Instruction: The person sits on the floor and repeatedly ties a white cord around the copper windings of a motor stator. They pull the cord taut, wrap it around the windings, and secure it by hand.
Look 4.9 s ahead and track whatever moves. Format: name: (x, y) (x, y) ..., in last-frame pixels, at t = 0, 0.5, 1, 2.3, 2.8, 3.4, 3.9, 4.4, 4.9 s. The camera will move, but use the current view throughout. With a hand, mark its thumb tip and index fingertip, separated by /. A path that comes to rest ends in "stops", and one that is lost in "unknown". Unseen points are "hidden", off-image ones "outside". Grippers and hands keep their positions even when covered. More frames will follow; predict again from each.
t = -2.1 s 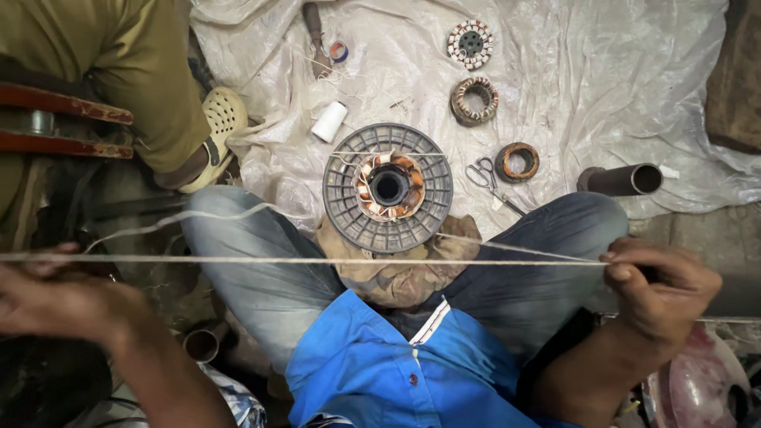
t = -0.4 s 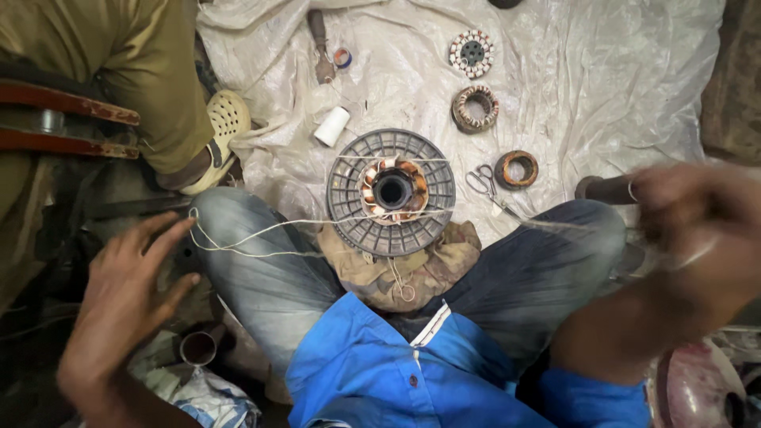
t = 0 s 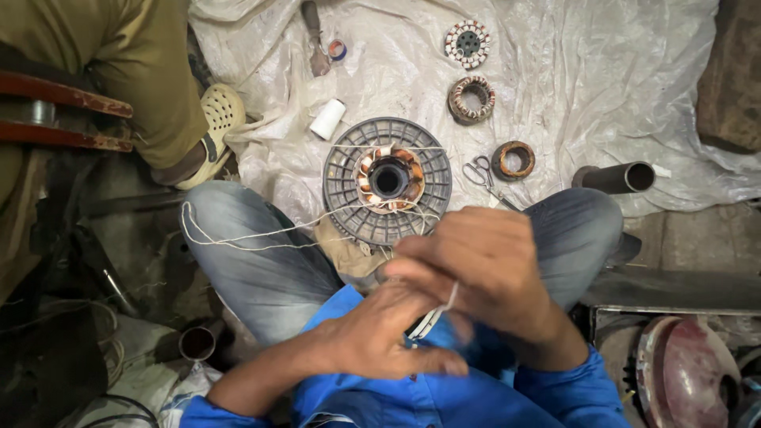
white cord: (321, 221) (290, 222) (296, 270) (279, 306) (282, 250) (300, 237) (294, 238) (267, 238) (261, 241)
left hand: (447, 380)/(457, 330) (162, 264)/(216, 289) (1, 331)/(48, 353) outside/(7, 314) (377, 328)/(376, 274) (203, 226)/(185, 208) (356, 268)/(369, 251) (396, 288)/(388, 253) (400, 217)/(386, 213)
right hand: (399, 273)/(419, 255) (448, 287)/(454, 233) (567, 313)/(537, 317) (689, 393)/(662, 380) (432, 327)/(433, 311) (451, 292)/(453, 280) (460, 248)/(460, 237) (549, 220)/(529, 215) (417, 218)/(418, 198)

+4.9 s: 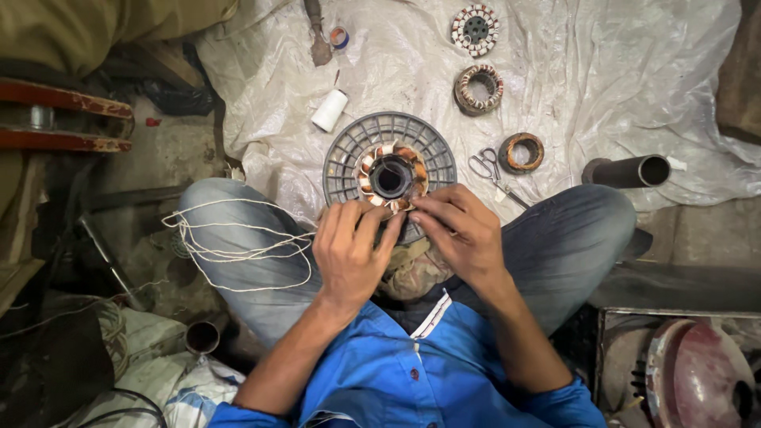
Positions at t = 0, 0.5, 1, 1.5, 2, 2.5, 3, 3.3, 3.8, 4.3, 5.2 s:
white cord: (256, 244) (249, 243) (251, 242) (251, 243) (249, 243) (250, 244) (250, 244) (252, 246) (272, 245) (246, 260) (275, 260)
left hand: (400, 218)/(386, 214) (369, 218)/(362, 214) (392, 216)/(395, 202) (388, 217)/(388, 195) (386, 216)/(383, 201) (389, 216)/(390, 199) (380, 214)/(370, 202) (357, 219)/(355, 207) (295, 280)/(297, 276) (95, 256)/(80, 279) (397, 255)/(393, 244)
right hand: (418, 217)/(419, 197) (406, 212)/(407, 197) (405, 212)/(407, 196) (407, 211)/(409, 196) (406, 210)/(406, 193) (400, 215)/(405, 194) (396, 218)/(403, 190) (393, 218)/(402, 188) (394, 230)/(404, 208) (395, 235)/(405, 211) (431, 258)/(441, 250)

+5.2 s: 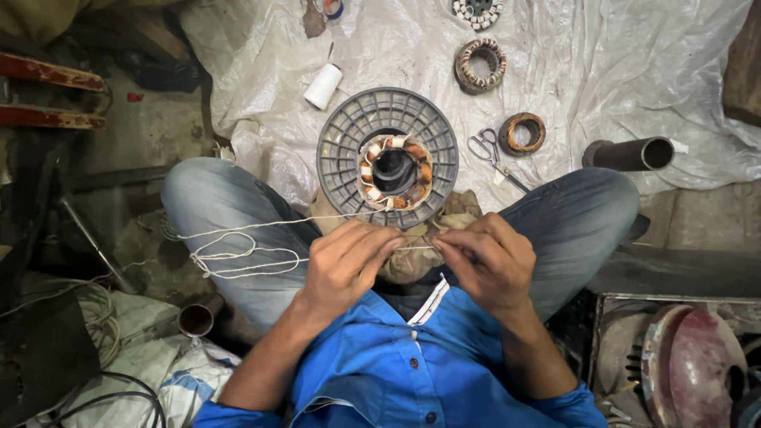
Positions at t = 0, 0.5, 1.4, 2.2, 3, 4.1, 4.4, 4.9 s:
white cord: (268, 247) (262, 250) (262, 248) (279, 237) (358, 210) (420, 203) (387, 215) (382, 209)
left hand: (397, 242)/(392, 231) (398, 228)/(390, 224) (386, 214)/(377, 204) (389, 264)/(392, 245) (323, 217)/(351, 222) (369, 231)/(369, 223) (379, 234)/(383, 226) (373, 232)/(374, 228)
right hand: (432, 245)/(443, 237) (439, 214)/(447, 212) (416, 175)/(421, 167) (390, 297)/(388, 275) (608, 224)/(593, 208) (637, 150)/(668, 132) (425, 229)/(433, 214) (586, 164)/(611, 151)

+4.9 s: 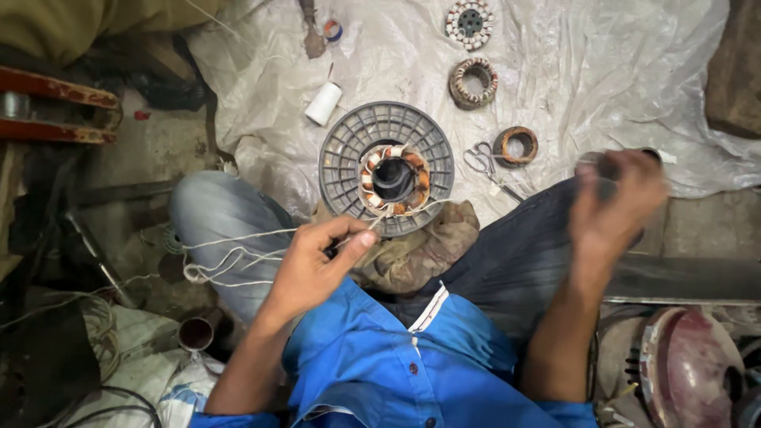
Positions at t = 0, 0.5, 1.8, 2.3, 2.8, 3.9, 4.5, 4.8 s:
white cord: (380, 218) (386, 216) (378, 223) (407, 216) (470, 198) (399, 216) (444, 200) (407, 221)
left hand: (372, 239)/(373, 235) (370, 240)/(371, 234) (374, 241)/(377, 236) (376, 242)/(378, 237) (366, 235)/(370, 235) (387, 247)/(403, 240) (382, 235)/(399, 236) (404, 240)/(421, 234)
right hand: (572, 171)/(595, 158) (501, 208)/(509, 207) (429, 243)/(438, 231) (501, 207)/(513, 192) unknown

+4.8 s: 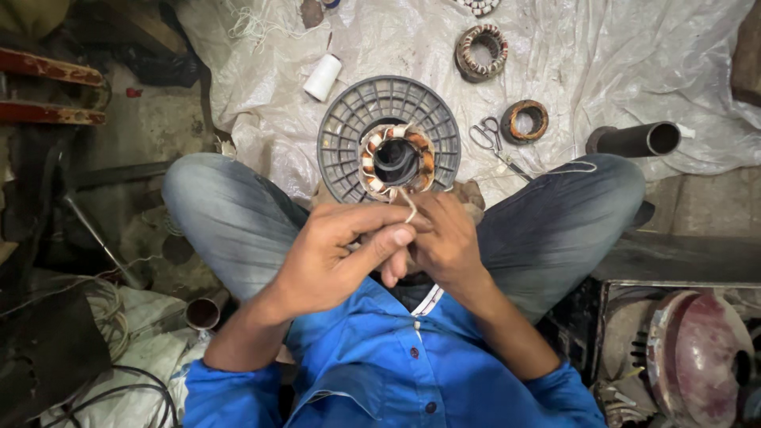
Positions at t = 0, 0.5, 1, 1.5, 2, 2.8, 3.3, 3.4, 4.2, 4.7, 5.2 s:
white cord: (410, 208) (417, 179) (414, 185) (414, 190) (415, 193) (408, 169) (413, 158) (414, 159) (422, 174) (414, 172) (409, 169)
left hand: (406, 232)/(425, 224) (389, 189)/(393, 170) (387, 201)/(387, 188) (388, 205)/(395, 190) (390, 207)/(393, 195) (391, 198)/(387, 186) (393, 202)/(394, 190) (394, 202)/(394, 188) (392, 198)/(391, 191) (392, 197)/(385, 189) (393, 196)/(383, 192)
right hand: (402, 229)/(405, 213) (411, 217)/(419, 213) (409, 221)/(417, 217) (403, 223)/(413, 220) (412, 224)/(422, 224) (398, 179)/(405, 173) (405, 174)/(412, 170) (405, 174)/(413, 170) (418, 205)/(423, 199) (403, 183)/(411, 181) (394, 185)/(406, 177)

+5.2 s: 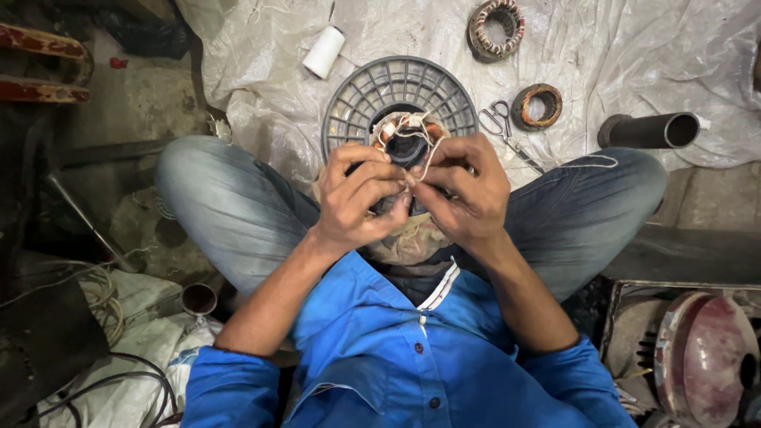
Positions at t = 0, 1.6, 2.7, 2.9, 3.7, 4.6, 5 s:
white cord: (426, 164) (571, 203) (556, 211) (554, 211) (559, 209) (590, 211) (583, 201)
left hand: (406, 192)/(397, 188) (408, 191)/(406, 180) (399, 199)/(406, 179) (397, 201)/(406, 181) (396, 195)/(403, 182) (438, 265)/(437, 256) (436, 298)/(430, 249)
right hand: (409, 180)/(423, 173) (715, 231)/(753, 231) (400, 238)/(391, 233) (394, 239)/(389, 236) (401, 238)/(395, 229) (496, 269)/(498, 259) (482, 268)/(488, 257)

